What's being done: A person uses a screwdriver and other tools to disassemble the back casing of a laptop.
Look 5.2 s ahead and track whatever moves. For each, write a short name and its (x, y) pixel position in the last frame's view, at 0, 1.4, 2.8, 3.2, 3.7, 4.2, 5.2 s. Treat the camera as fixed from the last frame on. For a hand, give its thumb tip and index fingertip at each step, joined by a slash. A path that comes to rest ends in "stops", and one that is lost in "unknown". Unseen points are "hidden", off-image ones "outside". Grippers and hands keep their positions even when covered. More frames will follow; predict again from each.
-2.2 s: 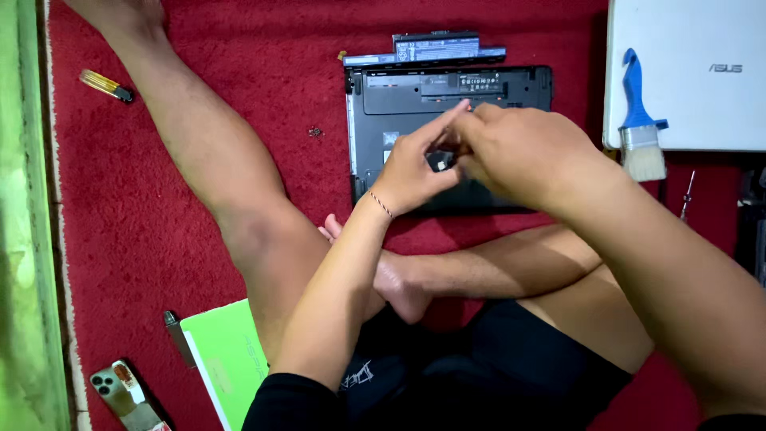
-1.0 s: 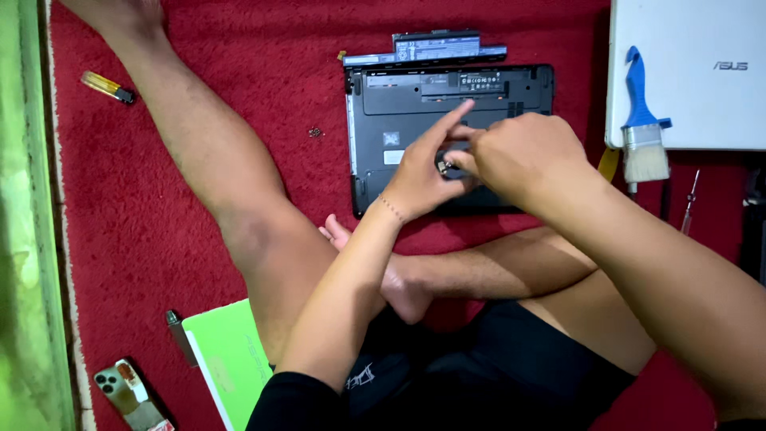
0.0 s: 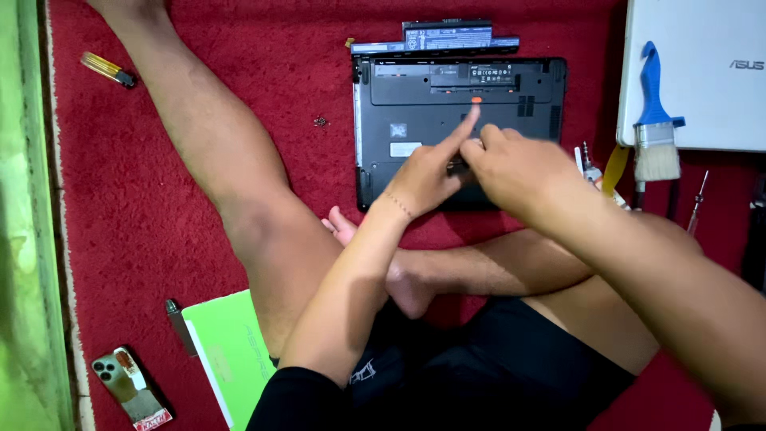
orange-handled screwdriver: (466, 162) (521, 181) (527, 183) (584, 167) (559, 161) (553, 161) hidden
left hand: (470, 178)/(471, 116) (378, 148)/(377, 146) (445, 162)/(449, 159) (484, 188)/(493, 171) (485, 198)/(497, 167) (485, 199)/(497, 160) (515, 187)/(517, 124)
right hand: (479, 171)/(485, 160) (527, 183)/(536, 171) (529, 188)/(543, 179) (591, 169)/(601, 168) (555, 164)/(566, 161) (547, 165)/(562, 164) (539, 165)/(562, 162)

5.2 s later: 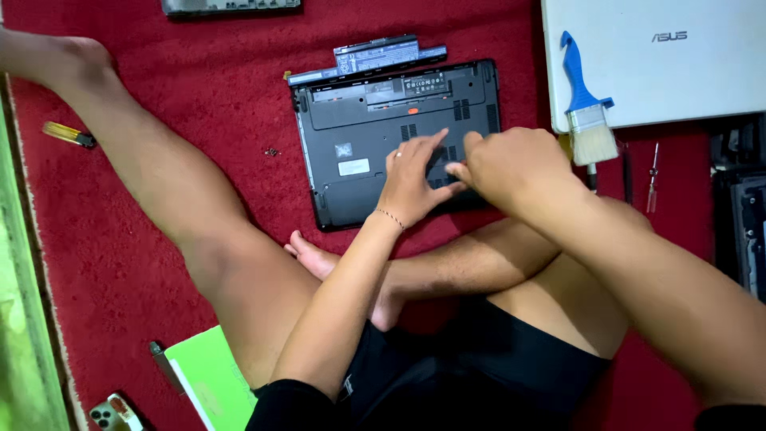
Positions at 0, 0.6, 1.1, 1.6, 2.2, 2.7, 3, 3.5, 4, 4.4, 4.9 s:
orange-handled screwdriver: hidden hidden (467, 144) hidden hidden (460, 146) (466, 143) (464, 155) (462, 167) (491, 165) (475, 177)
left hand: (459, 190)/(447, 131) (483, 164)/(481, 106) (472, 163)/(456, 77) (491, 168)/(481, 92) (497, 178)/(479, 86) (479, 165)/(481, 123) (477, 158)/(474, 140) (489, 179)/(487, 124) (401, 146)/(400, 117) (256, 159)/(259, 152) (278, 160)/(279, 156)
right hand: (465, 168)/(488, 161) (457, 156)/(489, 157) (476, 158)/(476, 140) (482, 143)/(501, 145) (477, 150)/(482, 127) (471, 163)/(472, 131) (462, 161)/(485, 141) (470, 157)/(488, 138) (465, 165)/(476, 160) (486, 168)/(505, 158) (481, 174)/(485, 171)

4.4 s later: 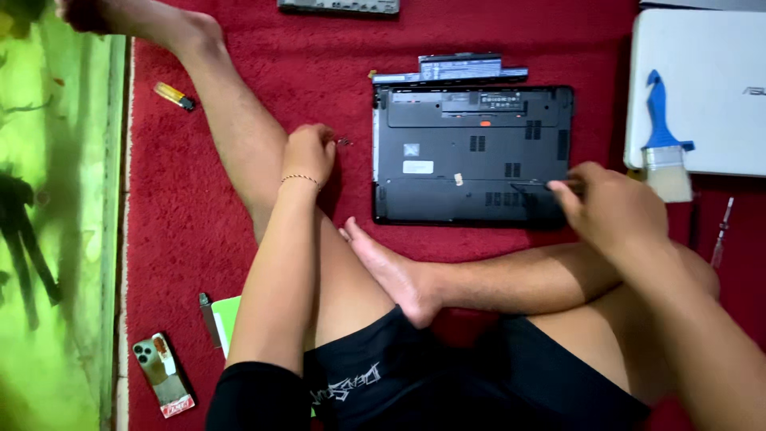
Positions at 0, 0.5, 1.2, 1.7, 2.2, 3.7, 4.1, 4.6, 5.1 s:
orange-handled screwdriver: (558, 183) (538, 194) (547, 190) (548, 225) (544, 222) (620, 184) (607, 179) (604, 171) (606, 164)
left hand: (329, 142)/(333, 137) (347, 147)/(348, 144) (373, 168)/(373, 162) (451, 220)/(452, 209) (463, 216)/(462, 206) (532, 216)/(552, 181) (531, 214)/(555, 179) (576, 209)/(573, 133) (601, 177)/(626, 112)
right hand: (554, 185)/(573, 180) (545, 191)/(549, 189) (547, 196)/(559, 188) (555, 229)/(566, 221) (552, 223)/(565, 213) (619, 191)/(629, 184) (604, 184)/(615, 182) (606, 165)/(624, 165) (608, 149)/(634, 170)

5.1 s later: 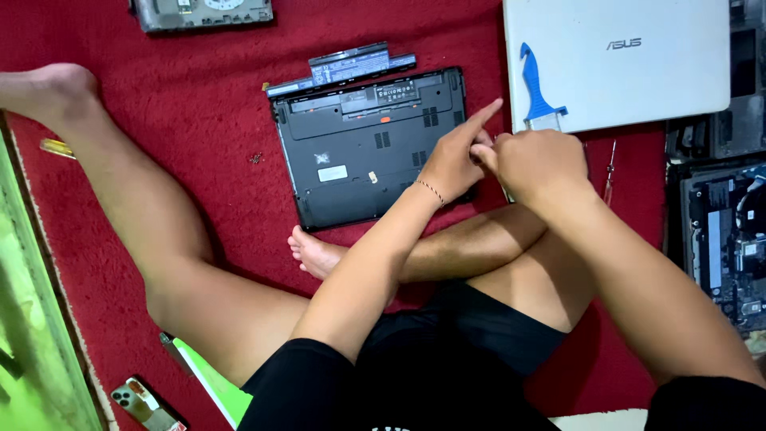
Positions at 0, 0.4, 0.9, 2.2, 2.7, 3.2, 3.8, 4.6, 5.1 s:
orange-handled screwdriver: (488, 154) (489, 148) hidden (497, 155) (440, 159) (453, 188) (448, 182) (415, 214) (413, 217)
black laptop: (376, 148) (376, 148) (376, 148) (376, 148) (382, 150) (381, 163) stops
left hand: (492, 161)/(498, 103) (496, 164)/(499, 104) (501, 167)/(501, 95) (322, 180)/(322, 166) (323, 197)/(297, 175) (264, 153)/(260, 147) (265, 158)/(263, 156) (342, 222)/(339, 212) (343, 223)/(339, 211)
right hand: (481, 147)/(510, 158) (487, 154)/(518, 152) (503, 157)/(502, 141) (488, 157)/(509, 152) (445, 154)/(449, 159) (460, 186)/(462, 190) (453, 181)/(456, 183) (415, 215)/(425, 208) (418, 217)/(426, 210)

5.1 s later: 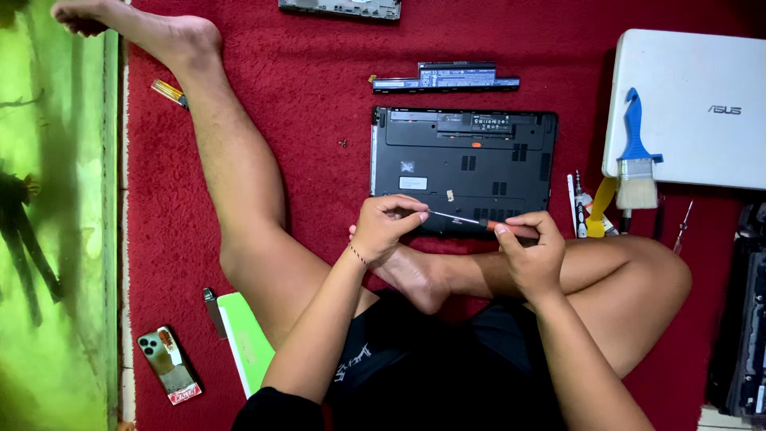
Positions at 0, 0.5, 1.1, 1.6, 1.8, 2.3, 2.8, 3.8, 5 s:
orange-handled screwdriver: (496, 226) (495, 226) (485, 160) (482, 158) (480, 159) (472, 163) hidden hidden hidden
left hand: (426, 218)/(425, 206) (430, 220)/(431, 207) (436, 190)/(442, 164) (435, 188)/(442, 164) (435, 187)/(443, 164) (445, 171)/(443, 164) (445, 182)/(445, 148) (473, 160)/(463, 117) (470, 160)/(457, 92)
right hand: (500, 227)/(511, 222) (497, 228)/(509, 223) (483, 161)/(490, 159) (479, 160)/(486, 158) (478, 159)/(484, 158) (469, 162)/(476, 159) (466, 157)/(484, 149) (453, 163)/(480, 150) (471, 150)/(484, 144)

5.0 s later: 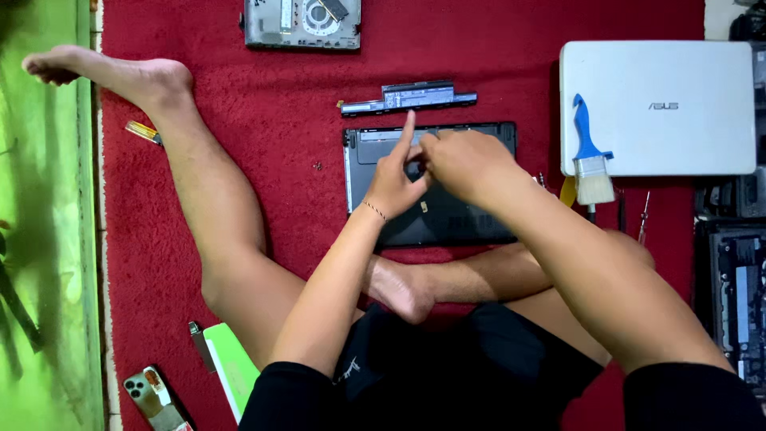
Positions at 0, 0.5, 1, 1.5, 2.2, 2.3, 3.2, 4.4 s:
orange-handled screwdriver: hidden hidden (424, 161) hidden hidden hidden (423, 170) (458, 240)
left hand: (434, 173)/(413, 112) (432, 170)/(424, 124) (428, 177)/(413, 120) (435, 180)/(438, 172) (435, 175)/(435, 176) (430, 179)/(431, 179) (422, 183)/(418, 161) (318, 175)/(316, 173)
right hand: (431, 164)/(443, 157) (412, 163)/(438, 167) (425, 173)/(437, 151) (429, 173)/(442, 166) (421, 164)/(447, 165) (419, 159)/(448, 165) (433, 180)/(430, 167) (457, 246)/(463, 237)

